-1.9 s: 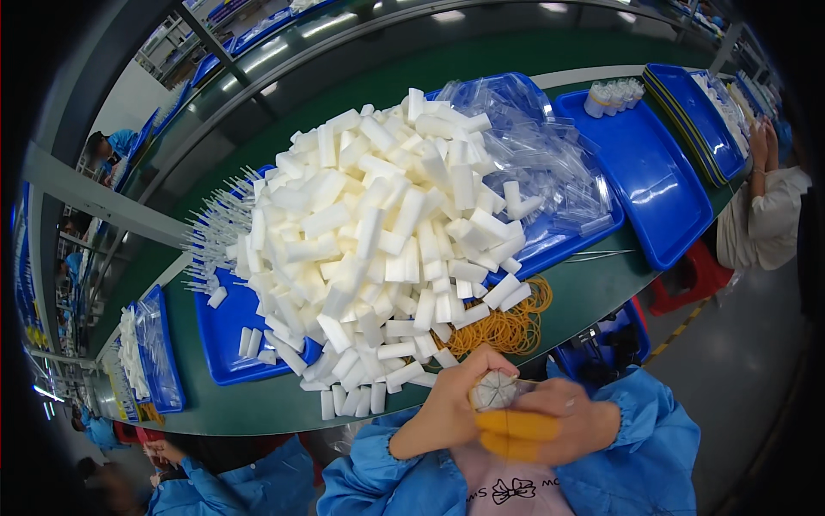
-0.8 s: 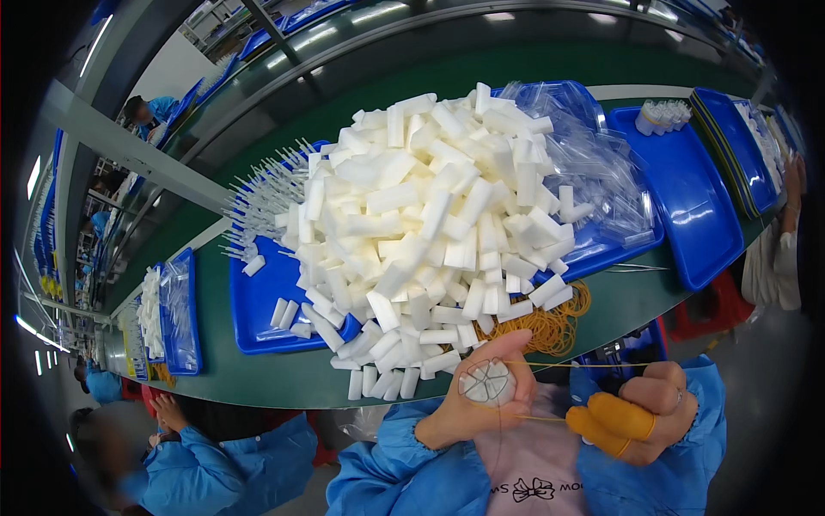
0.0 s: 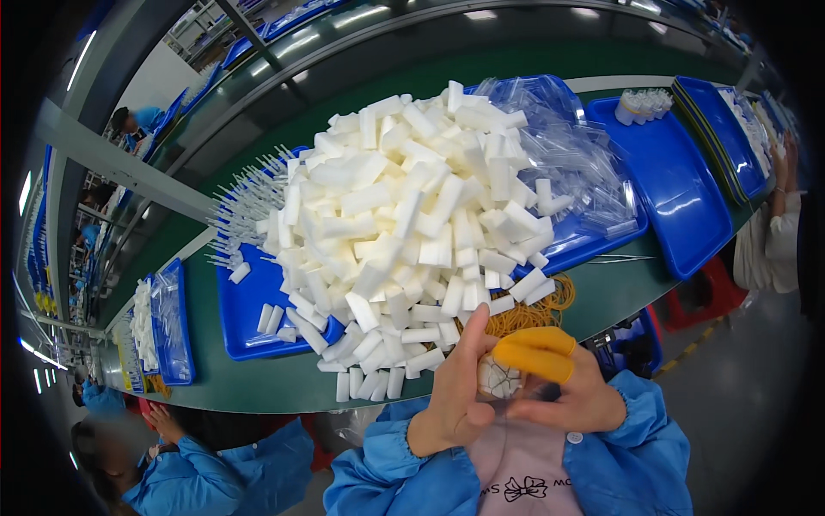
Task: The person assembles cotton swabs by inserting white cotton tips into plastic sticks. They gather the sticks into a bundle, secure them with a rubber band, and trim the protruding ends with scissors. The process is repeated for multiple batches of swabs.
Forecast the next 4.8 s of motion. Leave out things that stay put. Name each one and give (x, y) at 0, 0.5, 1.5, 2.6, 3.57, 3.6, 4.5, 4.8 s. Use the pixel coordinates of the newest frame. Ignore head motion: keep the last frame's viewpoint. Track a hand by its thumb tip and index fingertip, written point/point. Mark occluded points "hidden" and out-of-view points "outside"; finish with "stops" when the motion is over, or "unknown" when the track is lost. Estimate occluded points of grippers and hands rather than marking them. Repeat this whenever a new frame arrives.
bundle of white foam pieces on a pronged holder: (499, 375) (505, 377) (516, 372) (510, 367) (498, 372) (499, 372) (497, 368) (508, 377)
yellow rubber band: (503, 361) (501, 378) (517, 360) (511, 362) (509, 375) (509, 375) (502, 372) (512, 388)
metal tweezers: (621, 259) (621, 259) (621, 259) (621, 259) (621, 259) (621, 259) (600, 319) (630, 309)
left hand: (482, 416)/(474, 309) (456, 318)/(530, 318) (501, 366)/(530, 338) (503, 367)/(520, 332) (506, 378)/(533, 347) (507, 381)/(532, 347) (489, 381)/(520, 347) (502, 391)/(522, 349)
right hand: (512, 406)/(503, 355) (514, 418)/(516, 363) (516, 404)/(524, 333) (511, 400)/(519, 332) (631, 264)/(634, 253) (631, 263)/(634, 253) (600, 332)/(610, 315) (623, 324)/(628, 304)

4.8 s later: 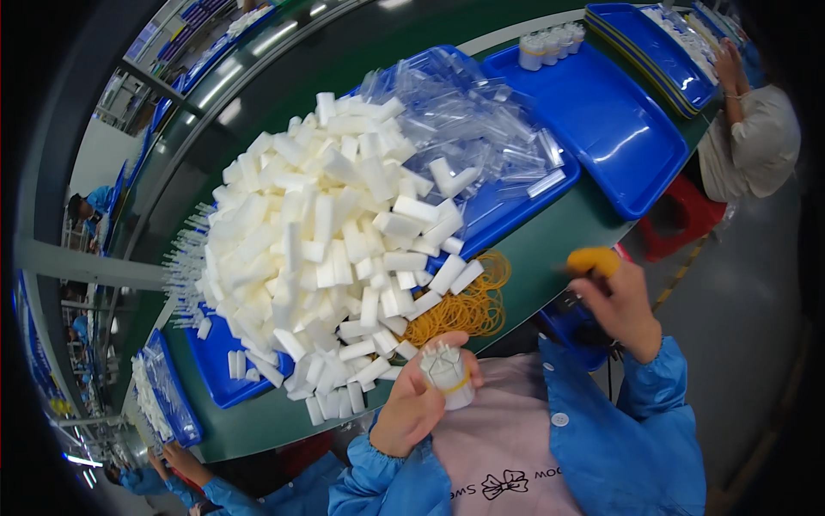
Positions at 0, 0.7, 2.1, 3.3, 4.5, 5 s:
bundle of white foam pieces on a pronged holder: (449, 375) (445, 370) (456, 371) (456, 368) (461, 374) (466, 377)
metal tweezers: (576, 271) (594, 226) (473, 282) (493, 274) (520, 280) (518, 292)
left hand: (437, 394)/(464, 341) (434, 378)/(468, 327) (466, 392)/(470, 338) (482, 387)/(466, 330) (454, 384)/(467, 326) (446, 366)/(484, 347)
right hand: (577, 286)/(577, 264) (578, 237)/(580, 232) (460, 312)/(459, 328) (478, 289)/(475, 314) (502, 297)/(489, 314) (492, 312)/(481, 325)

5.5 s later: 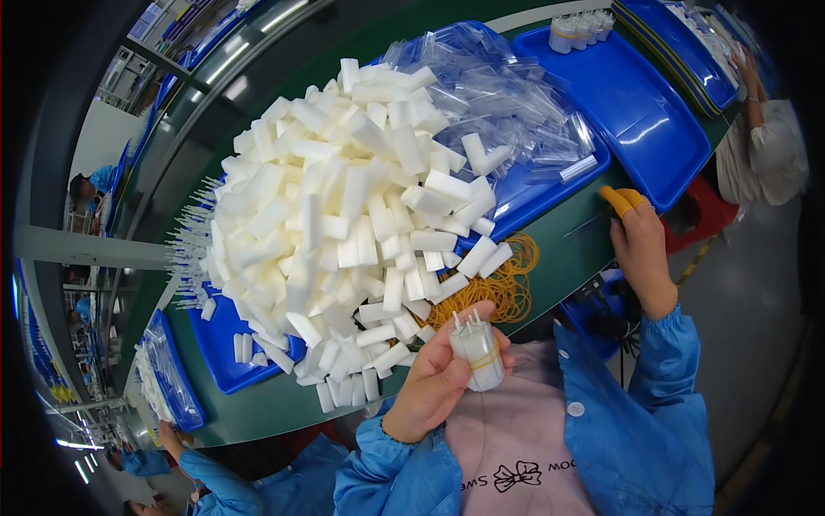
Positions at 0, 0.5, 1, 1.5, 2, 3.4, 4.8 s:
bundle of white foam pieces on a pronged holder: (477, 356) (479, 360) (488, 366) (490, 363) (488, 360) (486, 353) (479, 397)
yellow rubber band: (483, 361) (480, 361) (492, 364) (492, 360) (495, 357) (494, 356) (473, 399)
left hand: (463, 361)/(487, 305) (483, 364)/(493, 316) (481, 371)/(497, 323) (484, 371)/(502, 320) (480, 367)/(501, 324) (489, 358)/(493, 309) (206, 325)/(204, 305)
right hand: (616, 220)/(611, 194) (491, 398)/(482, 322) (499, 403)/(481, 324) (499, 399)/(483, 325) (497, 399)/(482, 325) (501, 392)/(484, 317) (488, 432)/(493, 354)

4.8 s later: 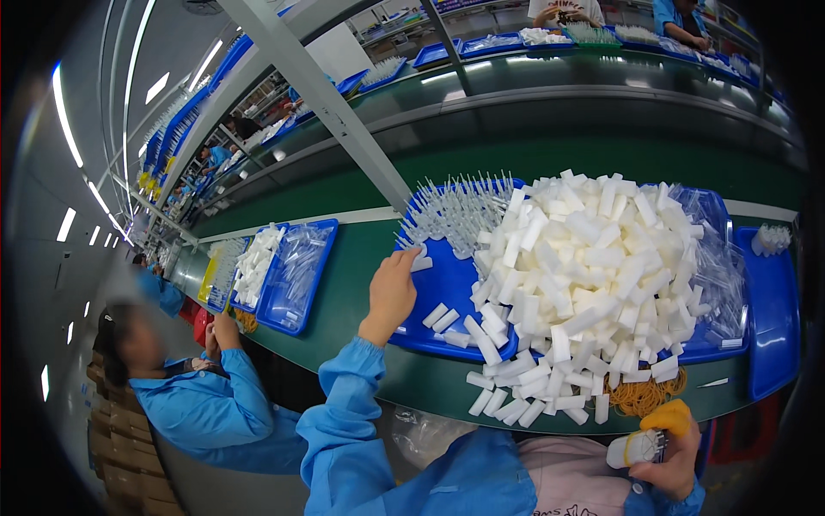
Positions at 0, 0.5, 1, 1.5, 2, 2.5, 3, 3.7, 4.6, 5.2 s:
bundle of white foam pieces on a pronged holder: (635, 449) (696, 420) (778, 264) (754, 244) stops
yellow rubber band: (628, 450) (695, 420) (776, 265) (750, 245) stops
clear plastic pronged holder: hidden hidden (364, 258) (402, 292) (457, 362) (610, 444) (635, 447) (633, 444) (629, 451) (629, 437)
white foam piece: (700, 310) (700, 310) (700, 310) (700, 310) (700, 308) (701, 392) (678, 417) (687, 414) (676, 429) (680, 421)
left hand: (406, 273)/(421, 257) (423, 252)/(418, 239) (347, 260)/(345, 251) (371, 312)/(390, 289) (436, 378)/(432, 334) (589, 468)/(596, 450) (612, 470)/(628, 454) (607, 467)/(621, 449) (601, 472)/(611, 456) (609, 459)/(621, 442)
right hand: (626, 475)/(648, 429) (704, 433)/(723, 394) (779, 276)/(789, 255) (756, 255)/(760, 238) (696, 322)/(698, 309) (713, 384)/(707, 366) (690, 405)/(680, 399) (700, 402)/(692, 394) (687, 411)/(678, 404) (688, 410)/(685, 401)

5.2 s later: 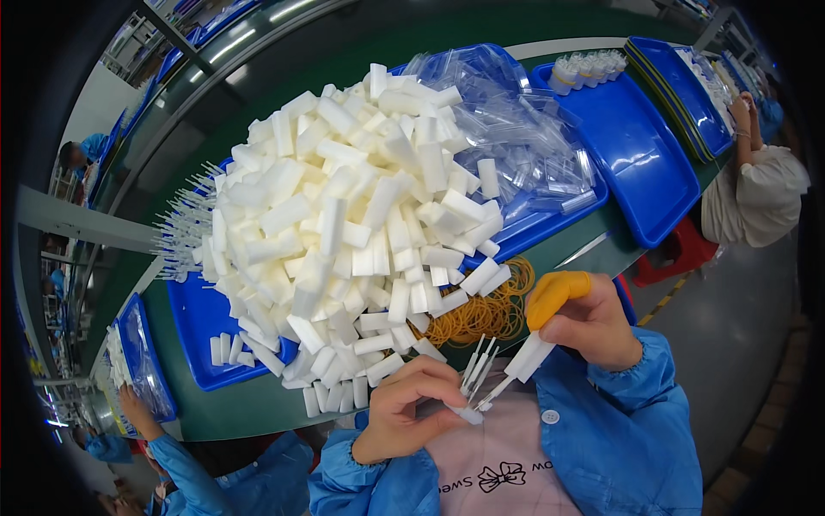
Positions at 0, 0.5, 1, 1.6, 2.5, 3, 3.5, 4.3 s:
clear plastic pronged holder: (474, 384) (468, 374) (466, 373) (455, 364) (467, 370) (444, 364) (462, 371) (495, 365)
white foam piece: (530, 356) (500, 368) (487, 384) (469, 356) (460, 355) (455, 354) (472, 366) (490, 357)
white foam piece: (480, 276) (480, 276) (480, 276) (476, 278) (490, 372) (467, 361) (484, 368) (499, 358)
white foam piece: hidden hidden hidden hidden hidden (539, 301) (548, 294) (531, 330)
left hand: (465, 416)/(463, 399) (464, 403)/(457, 391) (469, 403)/(461, 375) (452, 395)/(442, 373) (465, 397)/(464, 381) (445, 396)/(430, 376) (457, 403)/(458, 391) (489, 407)/(509, 393)
right hand: (539, 332)/(530, 320) (515, 363)/(503, 341) (505, 369)/(492, 345) (481, 283)/(497, 258) (497, 346)/(498, 329) (541, 312)/(544, 278) (547, 297)/(544, 277) (545, 331)/(527, 304)

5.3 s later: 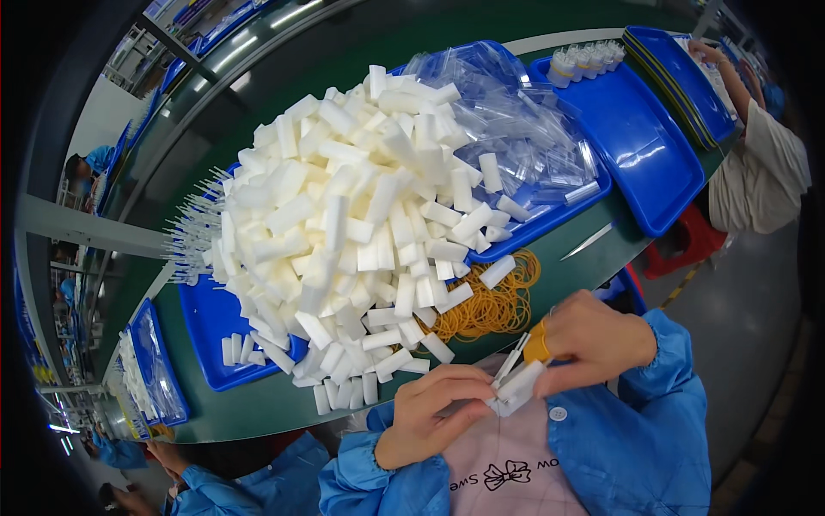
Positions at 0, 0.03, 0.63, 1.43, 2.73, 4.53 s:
clear plastic pronged holder: (508, 381) (506, 376) (481, 359) (496, 365) (478, 363) (494, 365)
white foam piece: (521, 382) (519, 375) (496, 356) (509, 367) hidden hidden
white foam piece: (498, 271) (498, 271) (496, 277) (529, 317) (497, 360) hidden
white foam piece: hidden hidden hidden hidden (524, 252) (522, 335)
left hand: (486, 403)/(486, 385) (484, 402)/(483, 384) (463, 386)/(467, 370) (467, 397)/(488, 387) (461, 396)/(472, 384) (474, 405)/(498, 395)
right hand: (539, 385)/(541, 364) (537, 364)/(538, 345) (515, 281)/(502, 264) (543, 301)/(530, 298) (523, 254)/(524, 229) (526, 315)/(522, 303)

